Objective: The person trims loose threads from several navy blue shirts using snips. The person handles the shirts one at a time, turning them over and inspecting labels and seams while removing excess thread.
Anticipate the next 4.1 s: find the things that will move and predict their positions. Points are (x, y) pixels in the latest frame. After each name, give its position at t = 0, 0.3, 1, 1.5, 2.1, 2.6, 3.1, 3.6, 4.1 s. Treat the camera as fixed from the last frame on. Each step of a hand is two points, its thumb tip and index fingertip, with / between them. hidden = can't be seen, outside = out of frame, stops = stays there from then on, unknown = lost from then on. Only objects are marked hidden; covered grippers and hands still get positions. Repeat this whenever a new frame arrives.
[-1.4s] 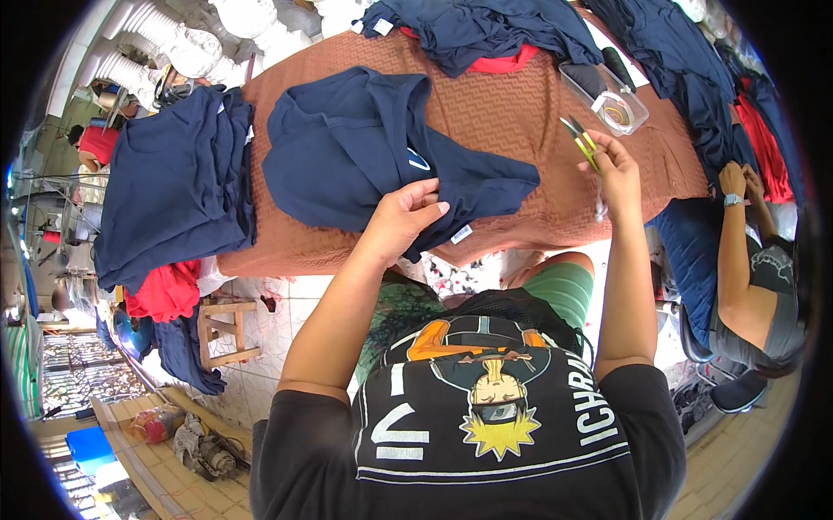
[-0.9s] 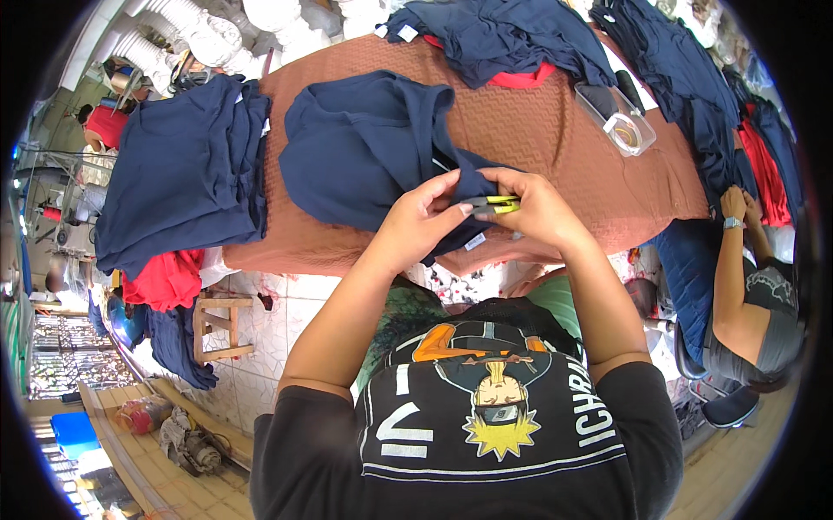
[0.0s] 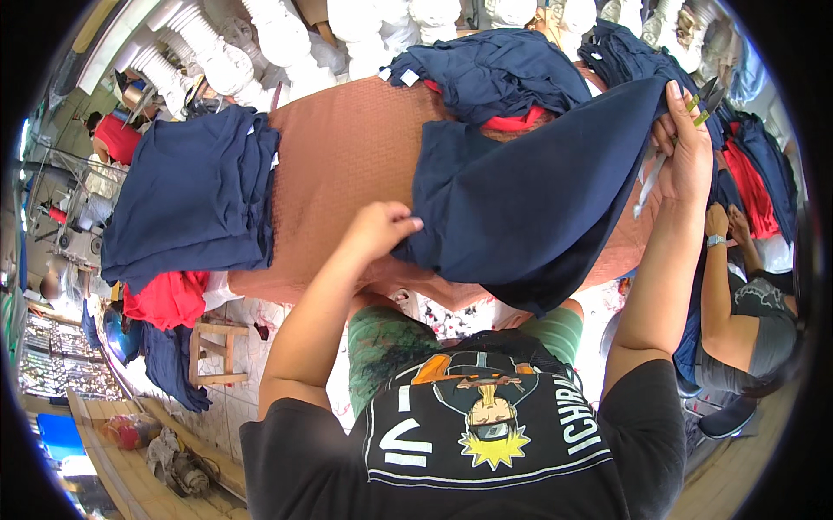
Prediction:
navy blue shirt: (534, 195) (492, 129) (445, 155) (166, 149) (196, 186) stops
yellow-green thread snips: (703, 104) (701, 102) (654, 13) (269, 118) (675, 60) (523, 185) (532, 198) (538, 195) (581, 207)
navy blue shirt: (492, 71) (492, 71) (492, 71) (492, 71) (492, 71) (492, 71) (509, 68) (460, 42) (434, 166)
left hand: (414, 213)/(402, 215) (260, 84)/(285, 79) (219, 84)/(215, 98) (76, 231)/(80, 229) outside outside/(638, 519) (459, 84)/(438, 73) (264, 69)/(269, 59) (310, 223)/(306, 205)
right hand: (670, 83)/(674, 102) (683, 75)/(687, 91) outside/(631, 11) (263, 119)/(259, 119) (661, 68)/(640, 51) (517, 191)/(511, 183) (524, 198)/(516, 188) (524, 190)/(518, 192) (575, 215)/(569, 217)

